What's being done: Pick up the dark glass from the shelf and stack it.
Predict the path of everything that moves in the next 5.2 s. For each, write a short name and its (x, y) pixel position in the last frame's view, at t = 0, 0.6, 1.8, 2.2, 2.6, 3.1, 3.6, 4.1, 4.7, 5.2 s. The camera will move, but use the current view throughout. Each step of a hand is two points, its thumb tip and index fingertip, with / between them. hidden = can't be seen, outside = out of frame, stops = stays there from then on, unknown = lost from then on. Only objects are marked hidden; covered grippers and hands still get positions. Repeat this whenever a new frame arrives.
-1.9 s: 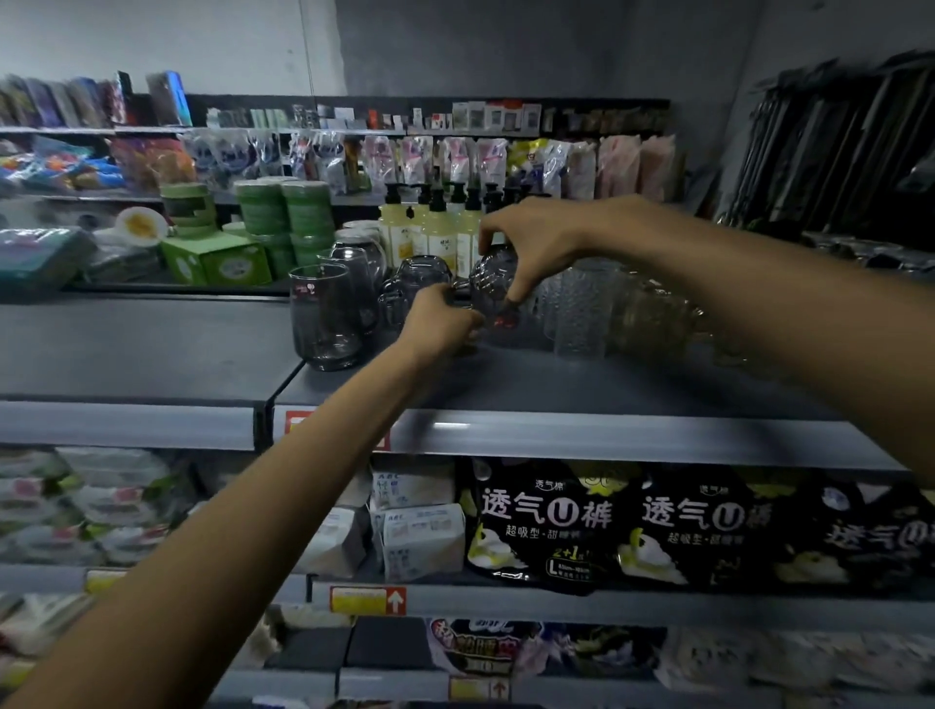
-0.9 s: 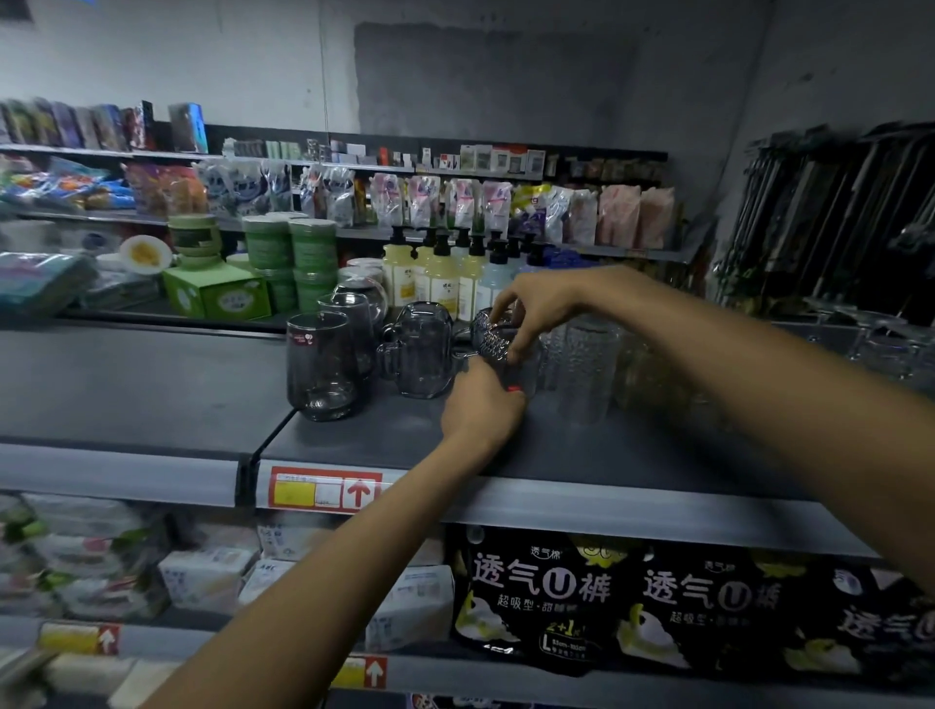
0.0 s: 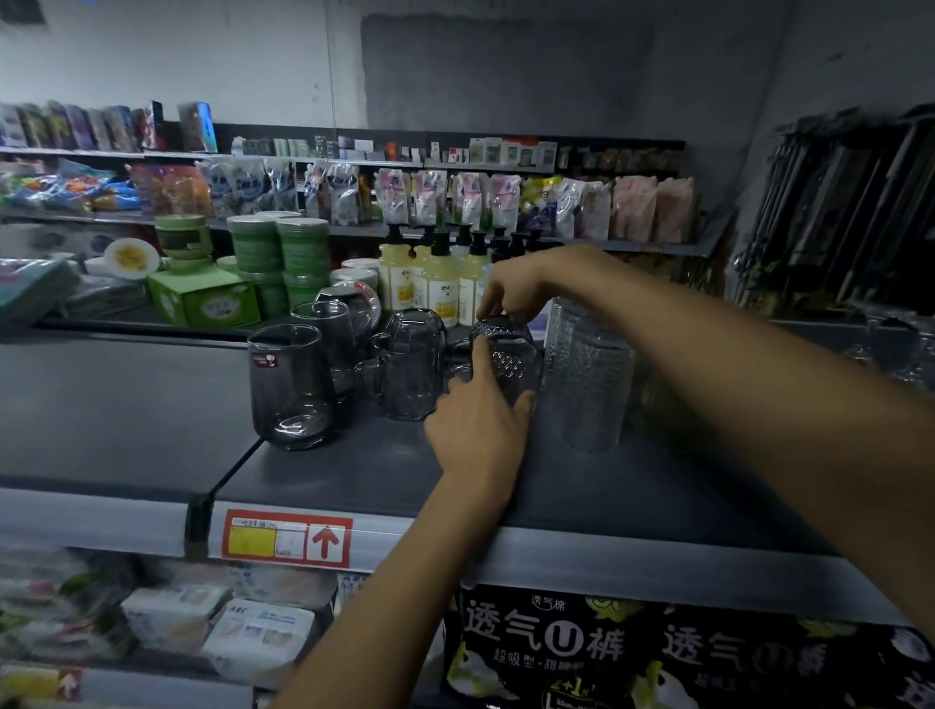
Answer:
smooth smoky glass mug: (411, 371) (411, 371) (411, 371) (411, 371) (411, 371) (411, 371) (411, 371) (397, 347) (405, 370) (393, 426)
left hand: (527, 384)/(477, 327) (522, 387)/(465, 360) (493, 372)/(472, 347) (491, 375)/(474, 349) (500, 364)/(481, 339) (493, 361)/(474, 335) (495, 360)/(474, 336) (434, 368)/(431, 334) (405, 368)/(402, 367) (388, 405)/(398, 418)
right hand: (514, 306)/(482, 318) (502, 329)/(489, 314) (517, 454)/(530, 377) (519, 447)/(522, 376) (508, 402)/(534, 338) (504, 386)/(538, 332) (506, 390)/(539, 335) (474, 402)/(469, 350) (416, 416)/(392, 378) (432, 490)/(411, 366)

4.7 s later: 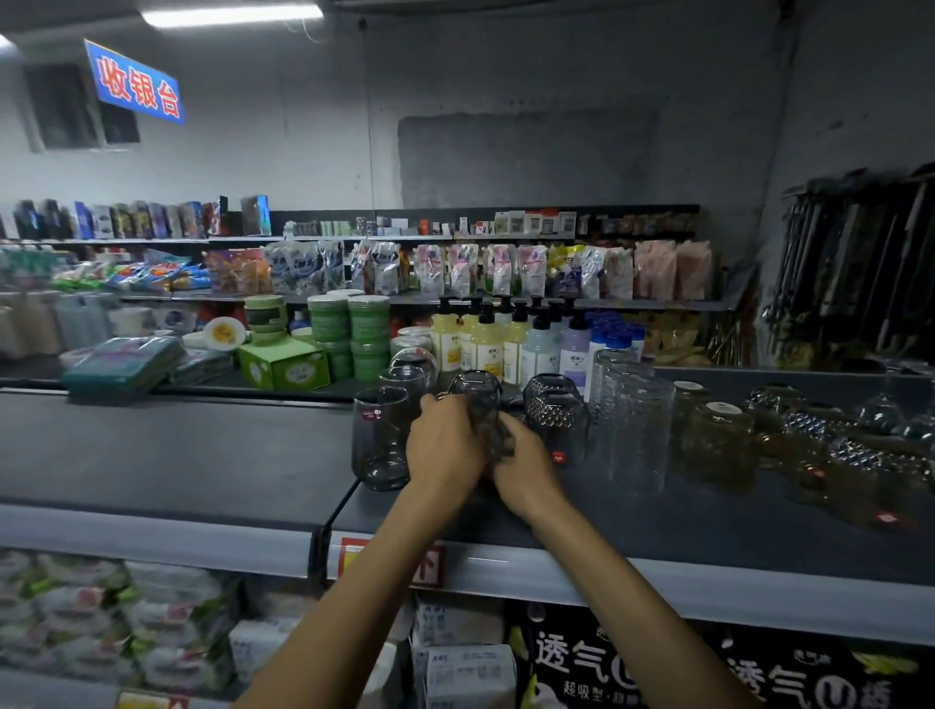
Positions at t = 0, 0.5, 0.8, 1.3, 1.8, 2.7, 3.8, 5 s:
smooth smoky glass mug: (479, 421) (482, 462) (507, 429) (481, 396) (468, 413) stops
left hand: (477, 420)/(474, 419) (473, 449)/(479, 460) (443, 442)/(463, 459) (471, 463)/(470, 446) (475, 456)/(464, 440) (484, 430)/(469, 384) (487, 431)/(445, 413) (480, 434)/(449, 430)
right hand: (486, 461)/(466, 428) (510, 520)/(494, 417) (502, 478)/(515, 384) (460, 408)/(482, 363) (460, 438)/(477, 389) (475, 387)/(460, 373) (486, 374)/(481, 357) (491, 413)/(490, 379)

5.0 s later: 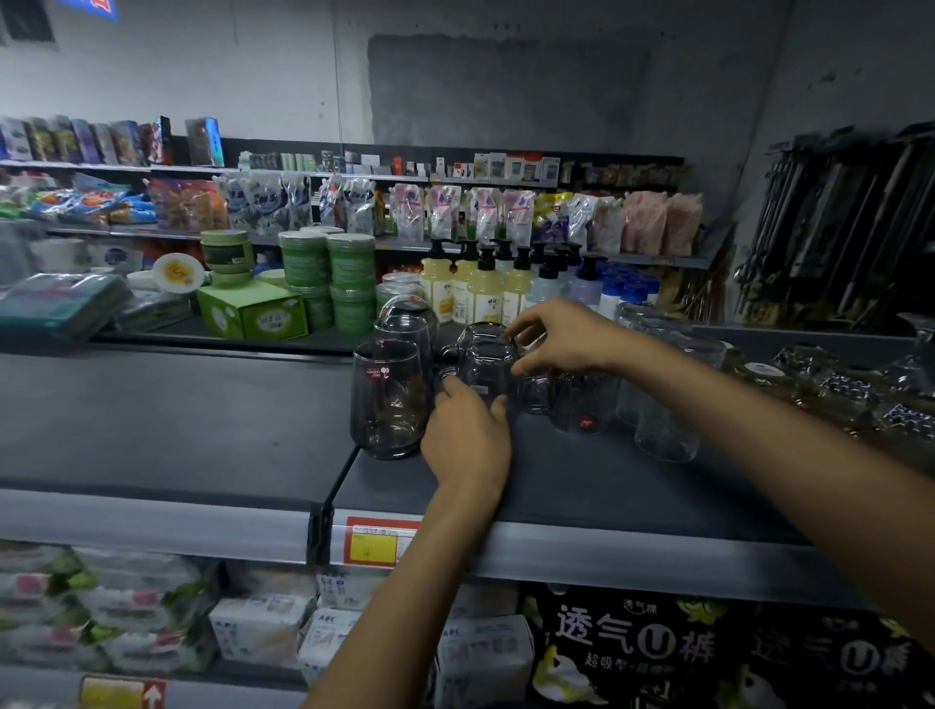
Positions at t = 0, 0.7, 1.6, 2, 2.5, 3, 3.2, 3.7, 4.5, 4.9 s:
smooth smoky glass mug: (486, 376) (489, 369) (496, 373) (493, 368) (493, 369) (492, 370) (490, 370) (490, 371) (467, 389) (467, 389)
smoky glass tumbler with red sticker: (389, 398) (389, 398) (389, 398) (389, 398) (389, 398) (389, 398) (389, 398) (389, 398) (359, 388) (293, 383)
left hand: (498, 394)/(460, 390) (499, 392)/(451, 360) (501, 389)/(464, 336) (502, 390)/(451, 357) (503, 393)/(454, 363) (492, 388)/(453, 356) (490, 385)/(458, 345) (490, 387)/(455, 343) (405, 390)/(381, 363) (316, 375)/(284, 364)
right hand: (510, 372)/(506, 332) (538, 330)/(489, 309) (507, 344)/(501, 328) (510, 331)/(502, 308) (533, 338)/(504, 325) (502, 373)/(489, 347) (504, 375)/(491, 349) (505, 376)/(491, 347) (413, 363)/(404, 335) (382, 366)/(403, 348)

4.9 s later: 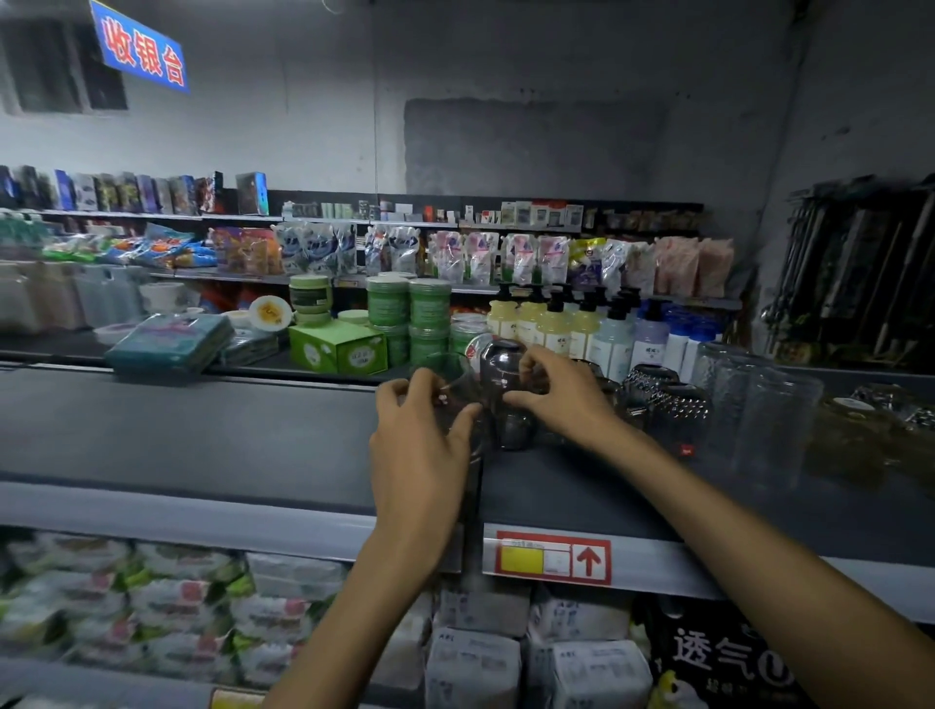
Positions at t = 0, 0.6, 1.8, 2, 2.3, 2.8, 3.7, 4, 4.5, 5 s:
smoky glass tumbler with red sticker: (446, 409) (383, 405) (379, 412) stops
smoky glass tumbler: (511, 398) (550, 419) (492, 413) (494, 412) (501, 404) (501, 396) (508, 398) (506, 395) stops
left hand: (474, 402)/(448, 393) (400, 397)/(375, 382) (517, 430)/(449, 369) (513, 419)/(467, 368) (528, 398)/(479, 359) (523, 390)/(473, 365) (517, 429)/(481, 391) (516, 427)/(482, 388) (518, 415)/(478, 393) (512, 413)/(477, 388)
right hand: (504, 397)/(524, 381) (551, 412)/(573, 395) (523, 471)/(522, 435) (527, 484)/(516, 458) (543, 440)/(530, 409) (581, 416)/(594, 371) (561, 385)/(521, 358) (561, 391)/(523, 356) (560, 397)/(526, 357) (555, 397)/(525, 359)

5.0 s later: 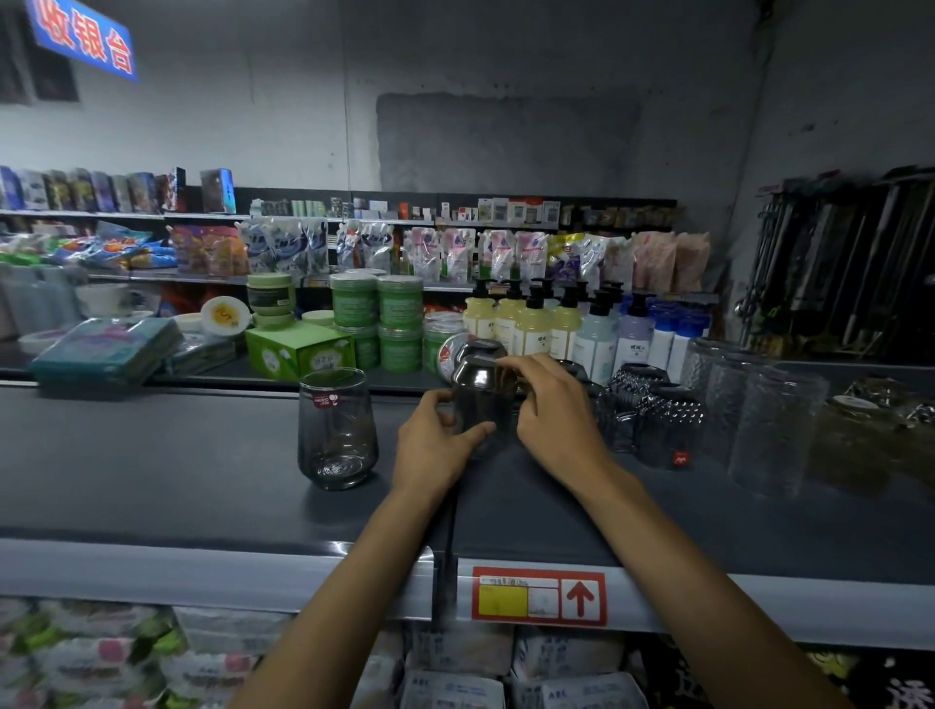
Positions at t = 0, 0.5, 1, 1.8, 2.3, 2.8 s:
smoky glass tumbler with red sticker: (337, 428) (340, 426) (342, 424) (500, 445) (488, 451) (487, 444)
smoky glass tumbler: (482, 398) (466, 415) (479, 404) stops
left hand: (490, 422)/(451, 394) (406, 349)/(393, 328) (373, 400)/(334, 357) (487, 502)/(484, 443) (494, 507)/(481, 442) (480, 469)/(465, 424)
right hand: (537, 402)/(503, 361) (454, 399)/(440, 351) (325, 473)/(360, 414) (506, 439)/(515, 377) (479, 460)/(509, 380) (481, 454)/(506, 411)

